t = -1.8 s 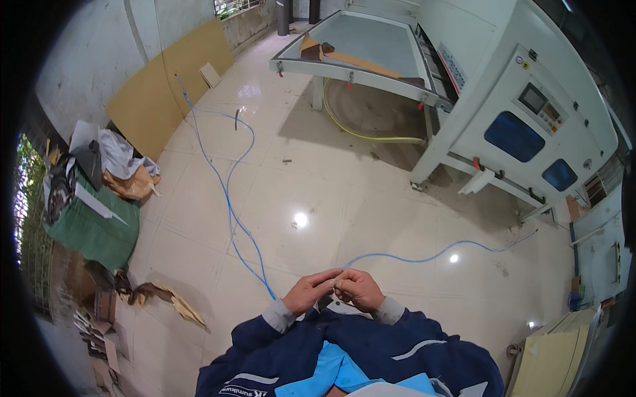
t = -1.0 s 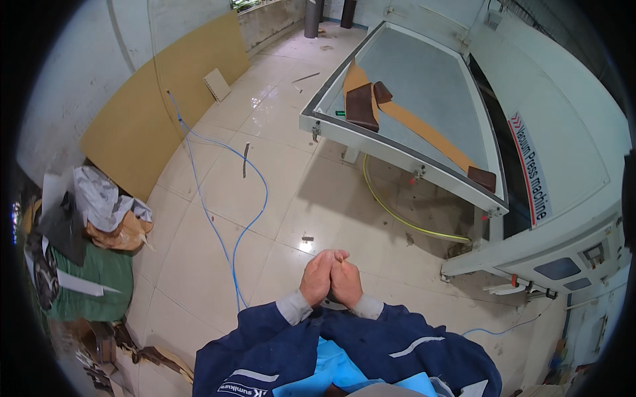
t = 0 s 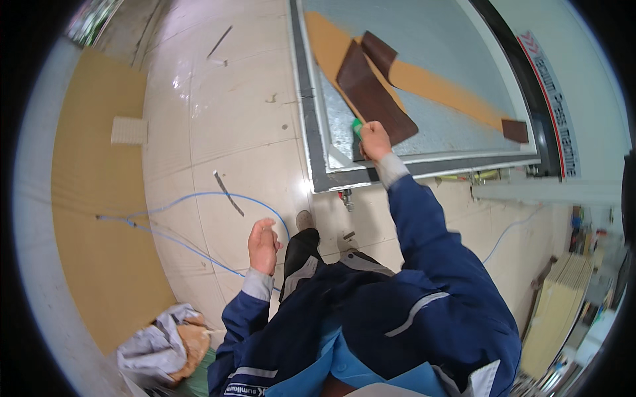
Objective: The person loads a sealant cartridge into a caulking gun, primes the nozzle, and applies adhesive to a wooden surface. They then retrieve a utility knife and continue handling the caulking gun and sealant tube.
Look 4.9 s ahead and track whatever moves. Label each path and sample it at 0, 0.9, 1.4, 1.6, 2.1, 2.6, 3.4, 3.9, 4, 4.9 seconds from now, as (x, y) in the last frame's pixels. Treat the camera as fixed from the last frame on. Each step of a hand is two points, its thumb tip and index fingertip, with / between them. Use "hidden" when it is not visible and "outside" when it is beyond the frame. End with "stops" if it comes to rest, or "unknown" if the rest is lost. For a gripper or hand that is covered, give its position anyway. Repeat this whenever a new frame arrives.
green utility knife: (358, 128) (492, 333) (500, 360) (491, 371) (508, 384) (497, 389) outside outside outside outside
left hand: (272, 228)/(271, 219) (497, 327)/(495, 325) (501, 358)/(496, 358) (506, 353)/(501, 352) (495, 313)/(494, 308) (517, 353)/(515, 351) (511, 364)/(510, 361) (511, 381)/(511, 380) (509, 381)/(509, 379) (521, 380)/(519, 379)
right hand: (362, 131)/(363, 130) (480, 343)/(483, 333) (494, 364)/(493, 359) (488, 372)/(488, 368) (508, 382)/(508, 381) (497, 387)/(496, 387) (484, 396)/outside outside outside outside

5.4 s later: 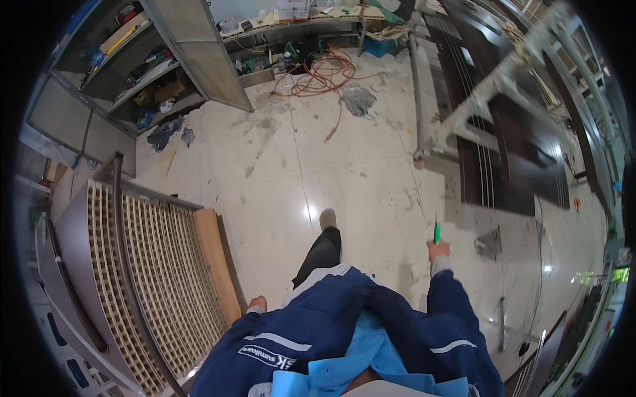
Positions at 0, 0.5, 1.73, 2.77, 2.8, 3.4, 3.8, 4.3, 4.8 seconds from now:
green utility knife: (436, 233) (424, 180) (372, 95) (387, 23) (387, 23) (367, 8) (381, 6) (393, 15) (385, 19)
orange caulking gun with cartridge: hidden hidden hidden (296, 5) (296, 5) (296, 5) outside (370, 24) (369, 25)
left hand: (261, 295)/(262, 301) (329, 118)/(325, 124) (360, 108)/(339, 111) (339, 9)/(330, 17) (341, 7)/(332, 14) (295, 0)/(286, 8) outside (374, 21)/(366, 23) (376, 22)/(367, 24)
right hand: (427, 243)/(431, 247) (420, 185)/(423, 190) (368, 97)/(370, 99) (381, 24)/(382, 27) (381, 24)/(382, 27) (363, 9)/(364, 11) (376, 6)/(377, 9) (392, 15)/(393, 17) (385, 19)/(387, 21)

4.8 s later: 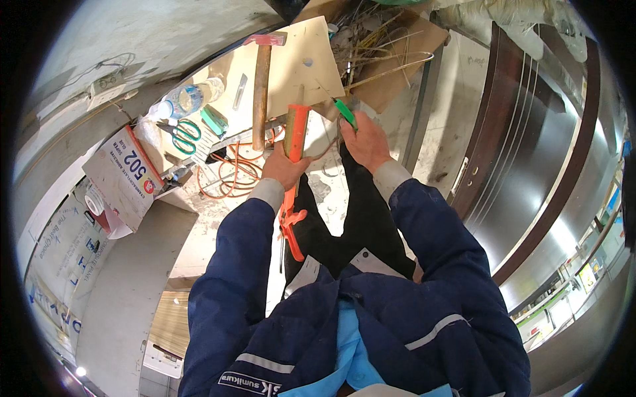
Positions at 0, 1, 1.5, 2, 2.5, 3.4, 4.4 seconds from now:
green utility knife: (345, 112) (333, 113) (333, 114) (332, 113) (330, 107) (338, 112) (343, 133)
orange caulking gun with cartridge: (291, 169) (287, 179) (285, 178) (285, 178) (283, 177) (292, 176) (246, 200)
left hand: (309, 160)/(286, 146) (302, 167)/(282, 156) (299, 168)/(280, 153) (300, 168)/(285, 153) (301, 169)/(296, 159) (302, 171)/(303, 162) (259, 215)/(253, 191)
right hand: (343, 124)/(352, 121) (334, 120)/(343, 118) (333, 122)/(344, 118) (333, 121)/(343, 116) (331, 114)/(341, 111) (340, 121)/(351, 114) (333, 146)/(329, 145)

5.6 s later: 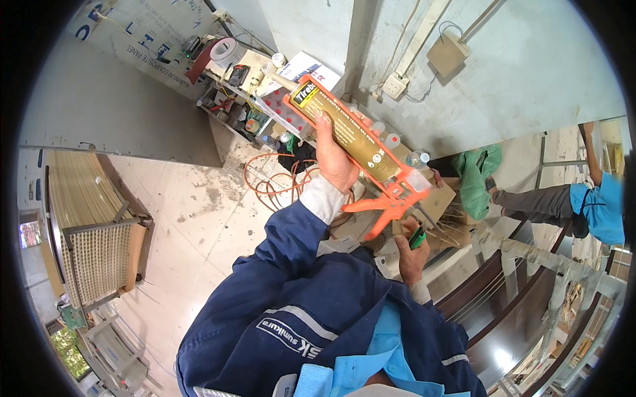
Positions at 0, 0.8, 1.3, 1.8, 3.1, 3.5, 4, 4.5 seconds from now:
green utility knife: (417, 238) (452, 255) (422, 263) (448, 265) (430, 209) stops
orange caulking gun with cartridge: (363, 151) (404, 193) (408, 207) (425, 199) (417, 200) stops
gold and yellow sealant cartridge: hidden hidden (478, 160) (478, 160) (478, 160) (478, 160) (480, 158) (502, 192)
left hand: (313, 118)/(350, 113) (332, 106)/(346, 107) (403, 174)/(404, 173) (437, 206)/(425, 189) (504, 102)/(513, 97) (483, 121)/(490, 112) (482, 118)/(490, 110) (501, 106)/(510, 100)
right hand: (396, 234)/(405, 226) (419, 251)/(420, 239) (406, 257)/(404, 254) (438, 267)/(437, 269) (485, 181)/(483, 181) (463, 167)/(466, 176) (475, 161)/(470, 164) (495, 214)/(493, 207)

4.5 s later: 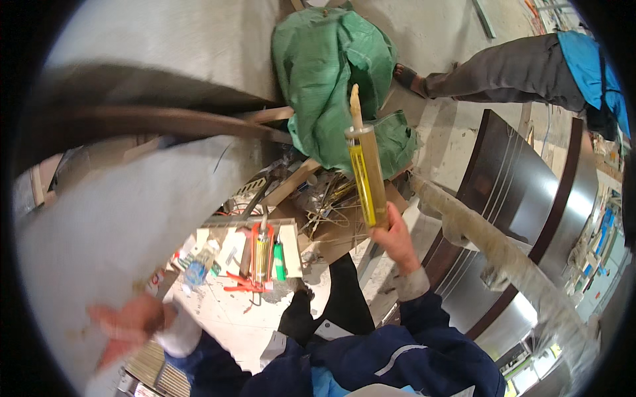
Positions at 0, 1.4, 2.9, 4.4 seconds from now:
gold and yellow sealant cartridge: (367, 175) outside (224, 386) (190, 391)
left hand: (100, 301)/(88, 326) (190, 383)/(180, 395) (220, 371)/(207, 366) (214, 381)/(209, 385)
right hand: (368, 229)/(369, 204) outside (110, 313)/(116, 277) (221, 395)/(236, 395)

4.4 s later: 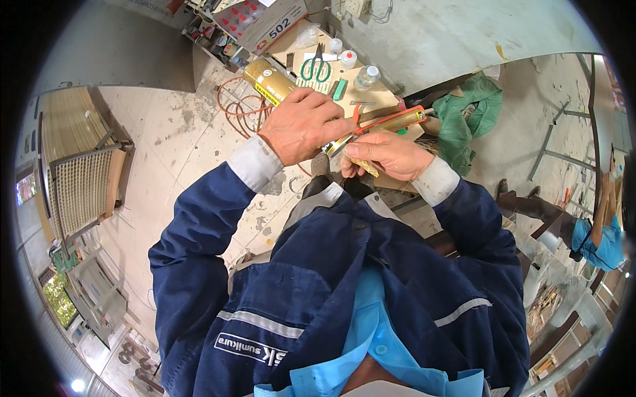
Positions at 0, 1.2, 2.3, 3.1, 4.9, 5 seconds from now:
orange caulking gun with cartridge: (383, 123) (383, 123) (383, 123) (383, 123) (318, 104) (301, 109)
gold and yellow sealant cartridge: (293, 104) (311, 117) (381, 96) (354, 118) hidden hidden
left hand: (327, 135)/(354, 124) (333, 155)/(370, 139) (370, 139)/(397, 133) (347, 78)/(367, 80) (262, 65)/(279, 71) (239, 85)/(261, 86)
right hand: (350, 147)/(346, 171) (353, 186)/(364, 199) (371, 157)/(369, 166) (371, 170)/(376, 143) (383, 172)/(396, 144) (357, 172)/(360, 155)

